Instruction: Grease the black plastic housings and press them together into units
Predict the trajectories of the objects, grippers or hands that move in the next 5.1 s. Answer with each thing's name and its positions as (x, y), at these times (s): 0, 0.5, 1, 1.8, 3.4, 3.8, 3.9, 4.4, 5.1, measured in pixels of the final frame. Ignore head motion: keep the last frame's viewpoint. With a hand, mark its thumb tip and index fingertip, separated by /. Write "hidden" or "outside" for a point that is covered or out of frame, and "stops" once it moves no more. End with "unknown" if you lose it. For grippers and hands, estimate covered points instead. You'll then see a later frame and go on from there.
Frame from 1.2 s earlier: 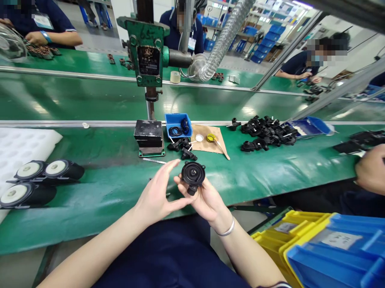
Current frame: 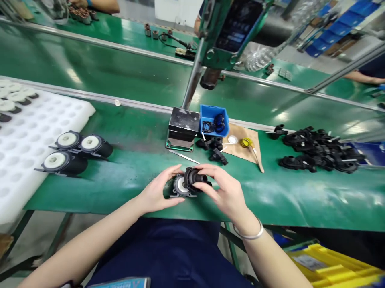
black pump body with white rotor: (180, 186) (171, 189) (169, 191) (171, 192) (186, 127) (190, 116) (191, 114) stops
black plastic housing cover with nozzle: (194, 179) (178, 183) (177, 184) (182, 186) (192, 114) (196, 103) (197, 103) stops
left hand: (182, 200)/(180, 166) (182, 199)/(181, 167) (182, 198)/(183, 174) (183, 199)/(186, 178) (193, 135)/(192, 106) (198, 121)/(192, 97) (200, 120)/(195, 96) stops
right hand: (197, 185)/(199, 176) (184, 190)/(183, 179) (182, 190)/(182, 180) (183, 193)/(186, 183) (315, 87)/(335, 64) unknown

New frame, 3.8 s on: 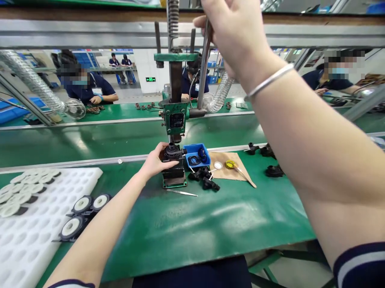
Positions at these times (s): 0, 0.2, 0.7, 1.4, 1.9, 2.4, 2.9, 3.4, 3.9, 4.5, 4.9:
black pump body with white rotor: (172, 160) (172, 159) (173, 158) (173, 158) (170, 157) (169, 167) (179, 218) (179, 220) (183, 216) stops
black plastic housing cover with nozzle: (173, 151) (174, 151) (175, 151) (175, 150) (173, 151) (172, 160) (186, 213) (185, 213) (186, 210) (209, 197) (210, 196)
press lever with red knob: (208, 62) (212, 54) (239, 85) (231, 75) (221, 66) (212, 60) hidden hidden hidden hidden hidden
left hand: (178, 163)/(171, 147) (179, 162)/(172, 147) (179, 162)/(173, 147) (179, 162)/(174, 146) (179, 163)/(174, 146) (178, 174)/(171, 156) (190, 228)/(179, 198) (190, 229)/(180, 199) (191, 229)/(180, 200) (190, 226)/(183, 203) (190, 226)/(183, 203)

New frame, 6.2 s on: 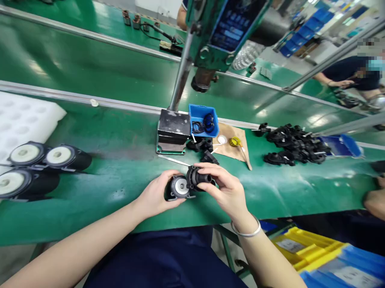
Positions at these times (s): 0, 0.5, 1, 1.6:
black pump body with white rotor: (179, 187) (171, 189) (169, 194) (169, 194)
black plastic housing cover with nozzle: (198, 178) (179, 185) (182, 188) (181, 188)
right hand: (198, 185)/(199, 175) (181, 191)/(180, 180) (180, 193)/(185, 181) (180, 196)/(181, 183)

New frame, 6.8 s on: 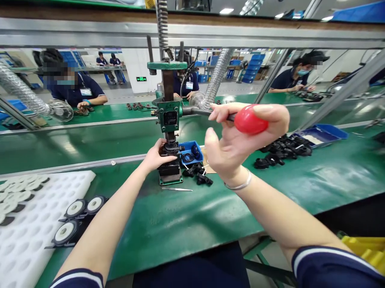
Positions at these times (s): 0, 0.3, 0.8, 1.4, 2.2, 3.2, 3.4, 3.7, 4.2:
black pump body with white rotor: (169, 154) (169, 156) (154, 196) (191, 219) (191, 219) (191, 219) (191, 219) (190, 219) (206, 224)
black plastic housing cover with nozzle: (171, 147) (171, 148) (167, 190) (201, 217) (202, 216) (202, 217) (201, 216) (200, 215) (216, 221)
press lever with red knob: (218, 114) (227, 115) hidden hidden hidden hidden hidden hidden hidden
left hand: (178, 159)/(170, 145) (178, 159)/(169, 146) (180, 211)/(177, 193) (201, 232)/(196, 206) (199, 231)/(195, 209) (200, 231)/(195, 208) (199, 231)/(195, 209) (199, 230)/(195, 209) (206, 231)/(210, 209)
right hand: (226, 117)/(256, 98) (232, 118)/(252, 95) (234, 167)/(233, 155) (199, 232)/(193, 208) (199, 227)/(191, 207) (198, 226)/(192, 206) (199, 227)/(192, 207) (199, 230)/(192, 206) (222, 211)/(202, 206)

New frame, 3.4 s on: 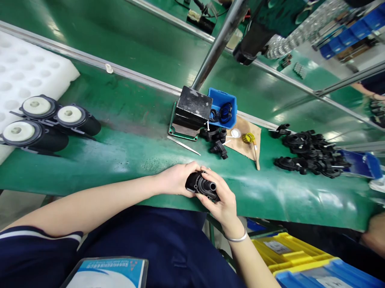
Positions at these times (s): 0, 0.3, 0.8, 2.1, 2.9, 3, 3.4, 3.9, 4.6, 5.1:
black pump body with white rotor: (192, 183) (192, 184) (218, 204) (252, 232) (258, 232) (238, 204) (245, 215) (254, 222) (230, 189) (225, 183)
black plastic housing cover with nozzle: (206, 186) (207, 187) (238, 212) outside outside (243, 224) (265, 206) (272, 213) (247, 191) (242, 187)
left hand: (195, 196)/(200, 175) (196, 196)/(200, 175) (209, 206)/(232, 193) (230, 256)/(233, 185) (235, 235)/(226, 183) (229, 192)/(222, 174) (235, 182)/(235, 184) (247, 202)/(238, 189) (229, 199)/(236, 174) (224, 195)/(232, 175)
right hand: (198, 194)/(202, 175) (199, 199)/(203, 174) (236, 195)/(210, 176) (233, 248)/(234, 186) (252, 249)/(248, 190) (261, 230)/(254, 184) (263, 200)/(239, 187) (265, 201)/(241, 182) (233, 190)/(236, 176) (230, 186)/(230, 176)

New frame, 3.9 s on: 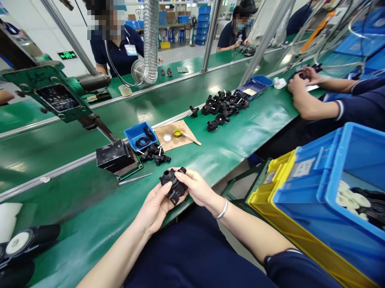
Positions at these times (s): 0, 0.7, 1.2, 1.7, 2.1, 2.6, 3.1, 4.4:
black pump body with white rotor: (177, 190) (165, 182) (165, 181) (202, 164) (235, 141) (249, 125) (263, 108) (263, 108)
black plastic housing cover with nozzle: (169, 178) (173, 174) (175, 175) (203, 159) (235, 135) (252, 123) (271, 102) (271, 102)
black pump body with white rotor: (31, 240) (31, 240) (31, 240) hidden hidden hidden hidden (76, 217)
black plastic housing cover with white pin: (162, 159) (162, 159) (162, 159) hidden hidden hidden hidden (162, 150)
left hand: (172, 181)/(175, 175) (177, 187)/(171, 167) (176, 186)/(172, 170) unknown
right hand: (176, 172)/(169, 171) (171, 180)/(167, 170) (171, 178)/(167, 172) (195, 165)/(207, 150) (229, 140)/(242, 133) (243, 124)/(257, 119) (250, 119)/(256, 118) (162, 156)/(159, 152)

